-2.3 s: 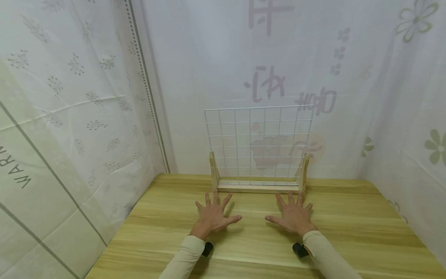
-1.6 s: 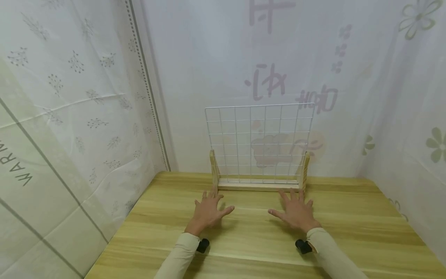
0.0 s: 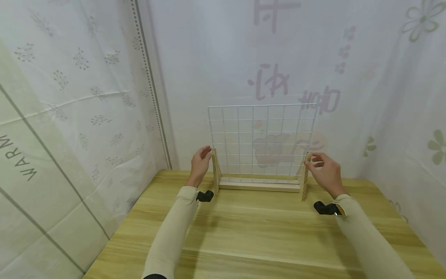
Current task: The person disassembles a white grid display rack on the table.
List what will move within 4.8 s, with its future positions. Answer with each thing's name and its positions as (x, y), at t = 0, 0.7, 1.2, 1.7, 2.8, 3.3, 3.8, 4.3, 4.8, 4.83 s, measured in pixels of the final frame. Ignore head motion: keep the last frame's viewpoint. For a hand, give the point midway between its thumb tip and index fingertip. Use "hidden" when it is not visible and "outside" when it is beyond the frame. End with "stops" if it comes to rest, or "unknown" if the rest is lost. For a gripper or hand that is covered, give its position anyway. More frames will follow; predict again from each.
left hand: (206, 149) (210, 148) (210, 148) (210, 147) (208, 141) (209, 146) (210, 150) (210, 151) (207, 155) (207, 155)
right hand: (305, 158) (306, 151) (304, 150) (305, 148) (306, 139) (305, 141) (304, 145) (304, 147) (301, 146) (301, 146)

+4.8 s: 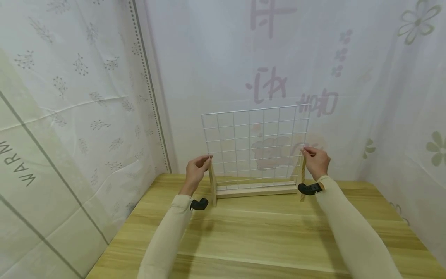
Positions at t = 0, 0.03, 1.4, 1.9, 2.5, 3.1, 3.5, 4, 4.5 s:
white wire grid panel: (257, 149) (257, 149) (256, 160) (257, 161) stops
wooden rack base: (257, 191) (257, 191) (256, 201) stops
left hand: (207, 158) (206, 159) (204, 181) (205, 188) stops
right hand: (300, 149) (300, 148) (293, 147) (291, 148) (290, 148) (292, 148) (283, 152) (268, 158) (263, 157)

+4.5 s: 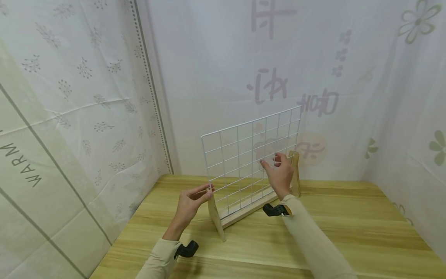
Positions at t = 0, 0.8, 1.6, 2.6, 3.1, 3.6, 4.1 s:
white wire grid panel: (259, 164) (260, 164) (259, 154) (259, 137) (258, 130) (263, 121) (270, 119)
right hand: (264, 158) (264, 156) (264, 148) (264, 132) (265, 124) (269, 116) (277, 114)

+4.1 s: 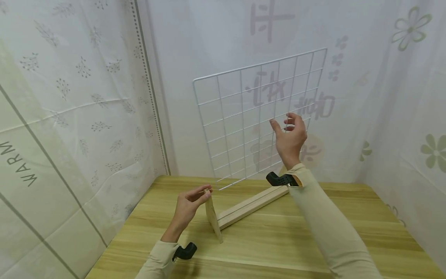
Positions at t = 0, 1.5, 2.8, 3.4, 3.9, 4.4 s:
white wire grid panel: (268, 121) (291, 138) (308, 174) (313, 192) (316, 200) (323, 206)
right hand: (275, 116) (306, 131) (317, 158) (318, 171) (318, 177) (320, 185)

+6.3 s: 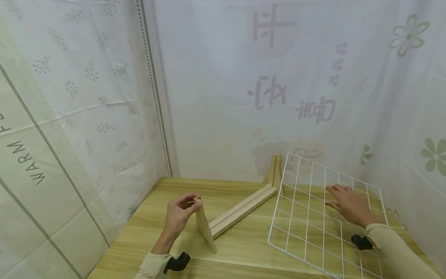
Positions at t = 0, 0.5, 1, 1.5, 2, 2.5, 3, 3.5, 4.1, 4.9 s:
white wire grid panel: (330, 217) (330, 220) (332, 225) (334, 227) (333, 229) (330, 230) (328, 232) (325, 231) stops
left hand: (196, 202) (196, 205) (197, 209) (200, 213) (205, 219) (212, 225) (221, 231) (231, 236) (237, 238) (241, 236)
right hand: (323, 197) (321, 203) (321, 209) (320, 214) (318, 217) (317, 222) (315, 223) (312, 221) stops

